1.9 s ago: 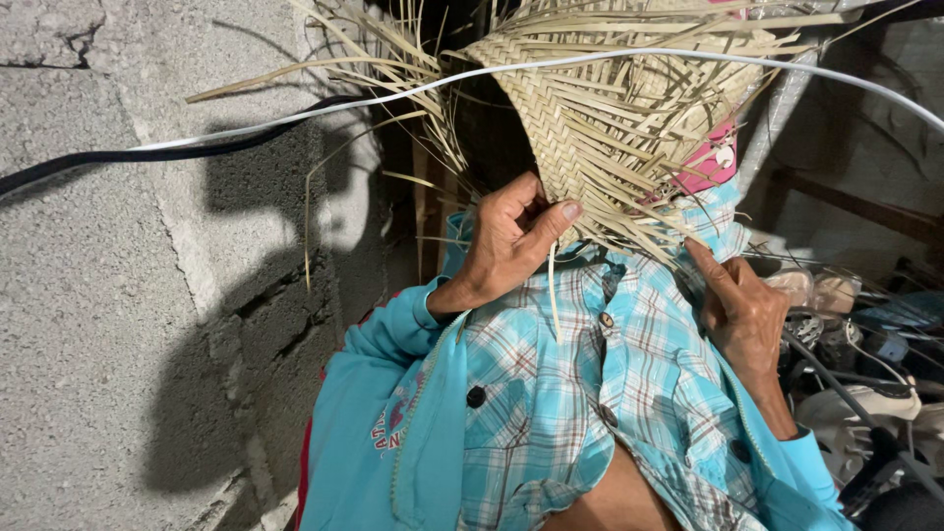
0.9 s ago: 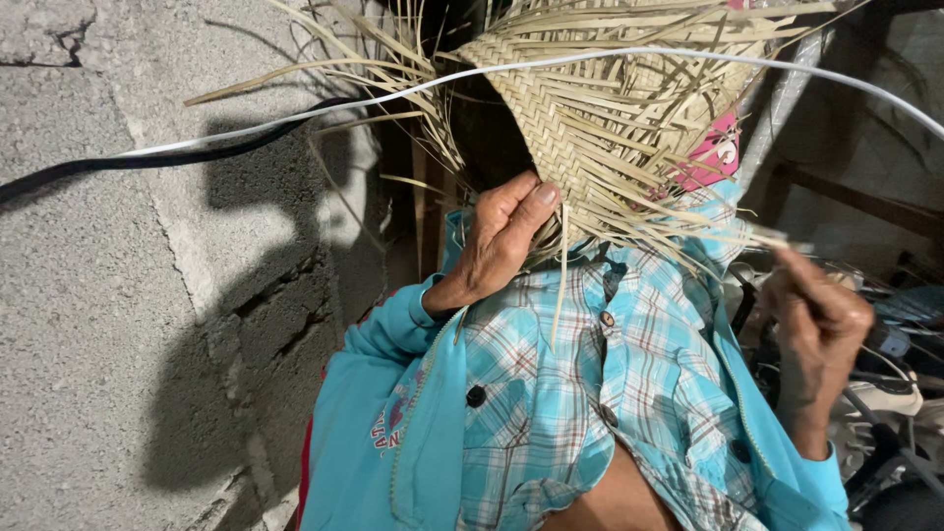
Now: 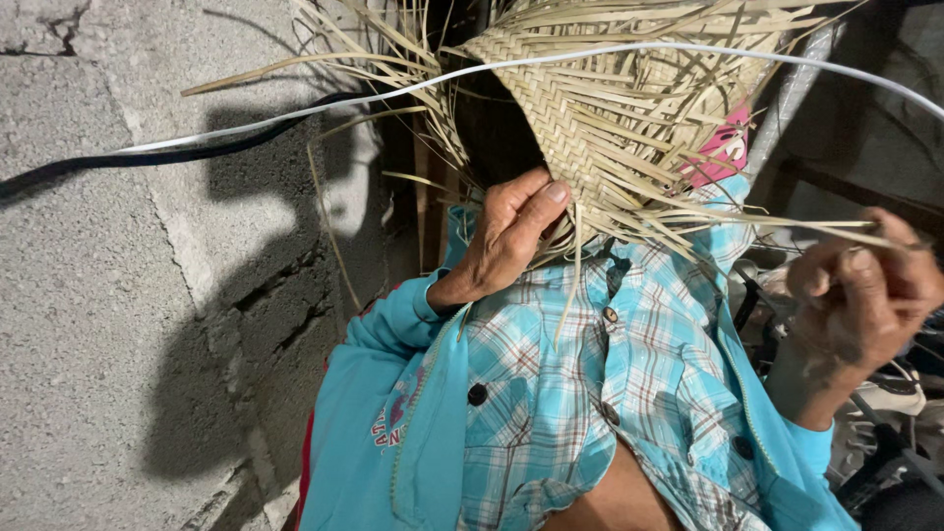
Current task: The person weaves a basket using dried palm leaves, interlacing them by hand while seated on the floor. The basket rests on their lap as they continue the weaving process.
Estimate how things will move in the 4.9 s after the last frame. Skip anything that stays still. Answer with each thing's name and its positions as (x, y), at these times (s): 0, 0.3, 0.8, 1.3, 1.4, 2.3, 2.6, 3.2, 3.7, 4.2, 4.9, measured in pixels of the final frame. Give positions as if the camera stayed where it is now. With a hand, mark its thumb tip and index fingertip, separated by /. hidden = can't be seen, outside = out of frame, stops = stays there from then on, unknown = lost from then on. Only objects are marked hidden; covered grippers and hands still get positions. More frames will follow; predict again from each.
woven palm leaf basket: (602, 103) (607, 102) (612, 104) (614, 103) (614, 103) (611, 101) (613, 98) (604, 89) (607, 94) (606, 88) (618, 92)
long gray metal weaving needle: hidden hidden (818, 288) (797, 290) (797, 290) (850, 183) (852, 175) (820, 115) (807, 124) (815, 119) (802, 117)
left hand: (561, 188)/(555, 219) (571, 184)/(566, 211) (591, 215)/(599, 205) (598, 217)/(602, 199) (599, 216)/(601, 201) (599, 214)/(588, 220) (597, 214)/(582, 222) (591, 214)/(575, 219) (594, 214)/(590, 203) (591, 219)/(582, 207) (593, 222)/(582, 213)
right hand: (859, 254)/(864, 228) (915, 262)/(896, 254) (672, 245)/(644, 206) (661, 254)/(634, 202) (659, 252)/(634, 202) (659, 197)/(633, 180) (653, 197)/(630, 176) (642, 186)/(611, 175) (664, 197)/(638, 189) (609, 209)/(625, 178) (606, 223)/(631, 194)

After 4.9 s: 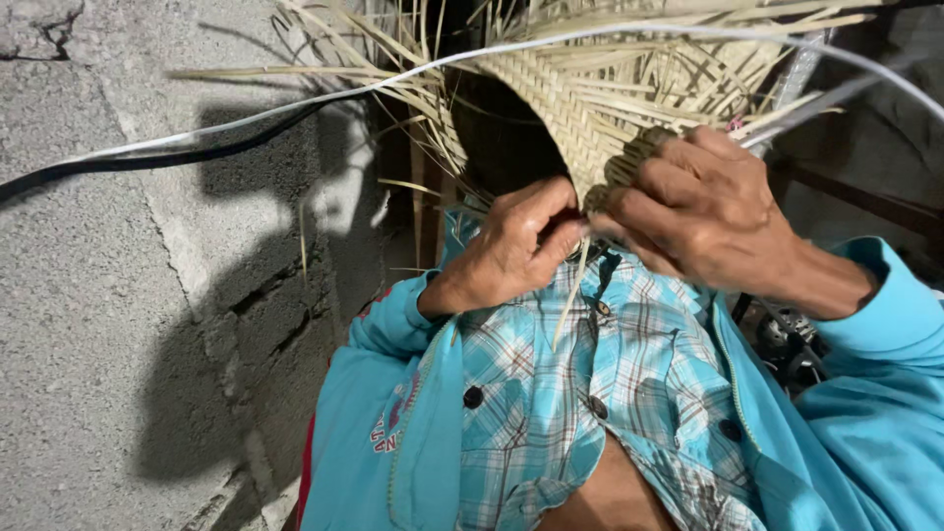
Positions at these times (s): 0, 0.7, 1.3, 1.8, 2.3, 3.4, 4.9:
long gray metal weaving needle: (789, 119) (814, 163) (772, 155) (739, 138) (739, 137) hidden (765, 299)
left hand: (586, 225)/(575, 217) (588, 230)/(576, 216) (539, 175)/(546, 150) (537, 178)/(527, 175) (515, 174)/(497, 169) (546, 163)/(541, 182) (567, 195)/(567, 203)
right hand: (599, 226)/(623, 197) (604, 215)/(664, 213) (602, 178)/(607, 147) (589, 185)/(603, 162) (590, 184)/(609, 169) (724, 223)/(722, 179) (645, 258)/(610, 206)

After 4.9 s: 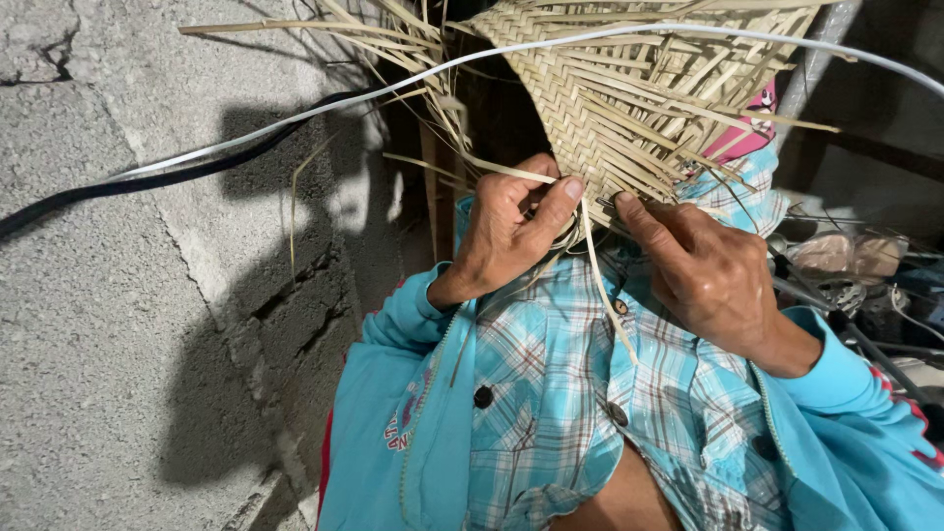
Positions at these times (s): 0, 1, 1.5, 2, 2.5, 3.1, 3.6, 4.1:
long gray metal weaving needle: (797, 292) (800, 281) (806, 274) (791, 277) (792, 285) (753, 262) (760, 260) (774, 259)
left hand: (578, 187)/(579, 194) (587, 199)/(594, 187) (586, 191)/(600, 176) (588, 187)/(601, 175) (585, 191)/(599, 178) (583, 189)/(597, 176) (596, 197)/(601, 178) (589, 217)/(598, 190)
right hand: (665, 248)/(626, 196) (650, 241)/(615, 207) (651, 230)/(626, 200) (653, 230)/(623, 195) (652, 244)/(618, 196) (636, 216)/(621, 197) (627, 218)/(629, 201) (636, 211)/(644, 204)

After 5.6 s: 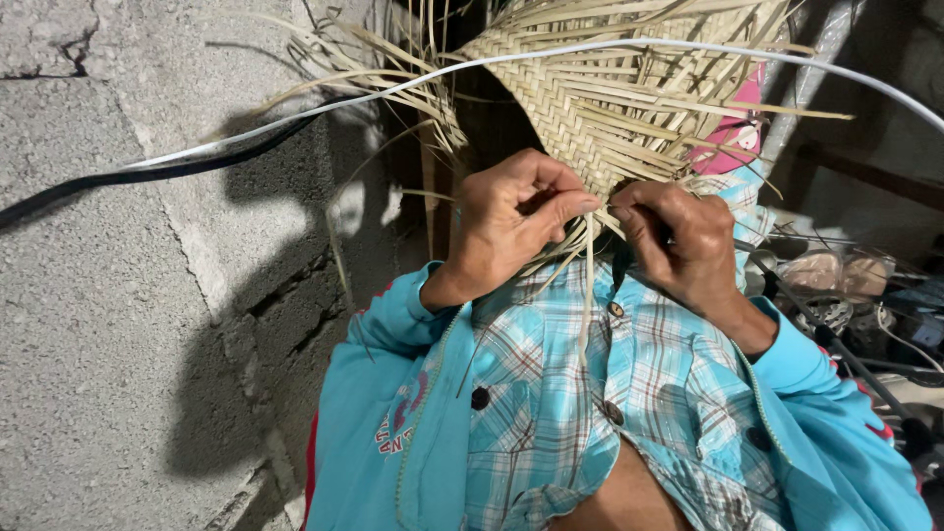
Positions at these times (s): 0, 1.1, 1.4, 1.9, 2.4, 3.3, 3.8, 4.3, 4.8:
woven palm leaf basket: (602, 97) (595, 111) (591, 117) (582, 114) (592, 114) (592, 100) (594, 101) stops
long gray metal weaving needle: (749, 248) (767, 263) (783, 279) hidden hidden (791, 265) (787, 277) (786, 278) (788, 284)
left hand: (595, 202)/(579, 191) (580, 210)/(602, 174) (568, 211)/(589, 182) (560, 194)/(559, 202) (580, 203)/(586, 193) (575, 223)/(583, 200) (569, 193)/(567, 211) (577, 197)/(583, 208) (580, 200)/(577, 210)
right hand: (618, 210)/(624, 202) (631, 245)/(595, 205) (647, 254)/(617, 214) (769, 281)/(741, 247) (894, 264)/(864, 278) (650, 238)/(630, 191) (655, 256)/(623, 202) (644, 249)/(616, 212) (661, 262)/(631, 204)

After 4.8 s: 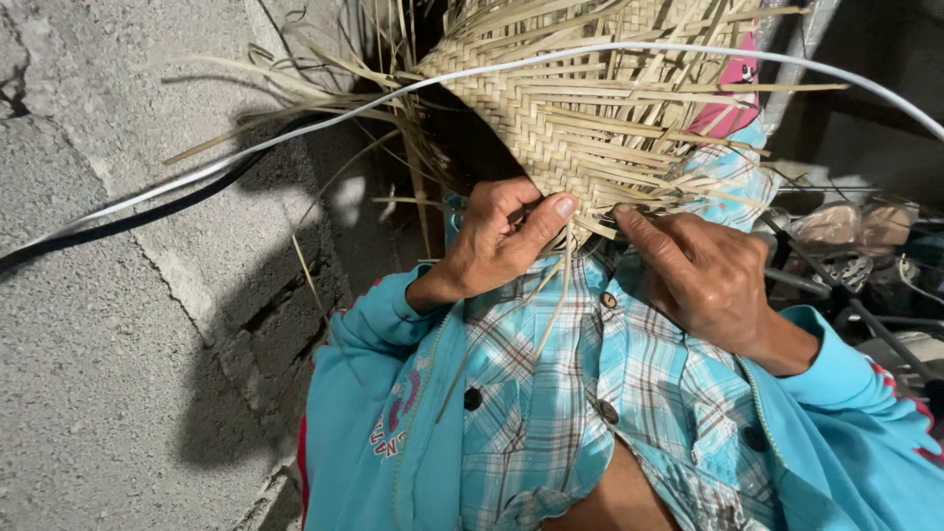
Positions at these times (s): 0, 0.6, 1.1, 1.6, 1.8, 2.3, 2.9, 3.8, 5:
long gray metal weaving needle: (794, 280) (780, 272) (754, 251) (762, 251) (763, 251) (760, 242) (751, 245) (773, 250) hidden
left hand: (570, 206)/(570, 214) (569, 203)/(578, 207) (564, 195)/(565, 225) (576, 212)/(595, 204) (566, 240)/(572, 234) (574, 220)/(566, 206) (577, 221)/(562, 213) (581, 222)/(582, 221) (601, 239)/(597, 197)
right hand: (661, 259)/(624, 206) (650, 246)/(613, 203) (629, 222)/(615, 209) (624, 217)/(625, 204) (624, 218)/(627, 205) (618, 219)/(628, 213) (608, 221)/(619, 219) (631, 239)/(603, 214) (650, 284)/(626, 273)

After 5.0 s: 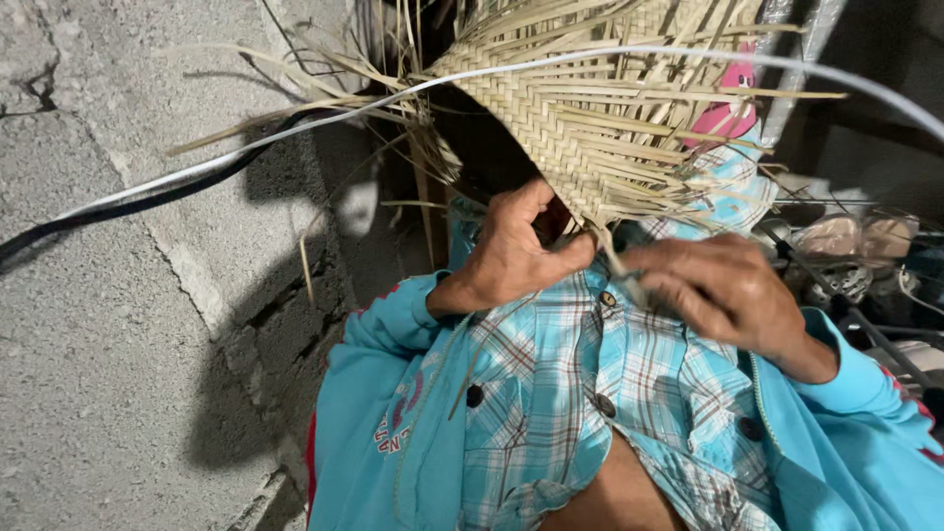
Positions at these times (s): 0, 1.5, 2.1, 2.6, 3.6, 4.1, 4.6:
left hand: (602, 238)/(597, 196) (590, 218)/(603, 199) (577, 213)/(569, 207) (553, 209)/(553, 207) (573, 204)/(571, 198) (586, 204)/(575, 194) (571, 190)/(544, 161)
right hand: (649, 283)/(626, 271) (637, 210)/(627, 196) (629, 209)/(623, 198) (624, 213)/(623, 200) (621, 213)/(634, 215) (618, 211)/(626, 205) (641, 230)/(605, 189)

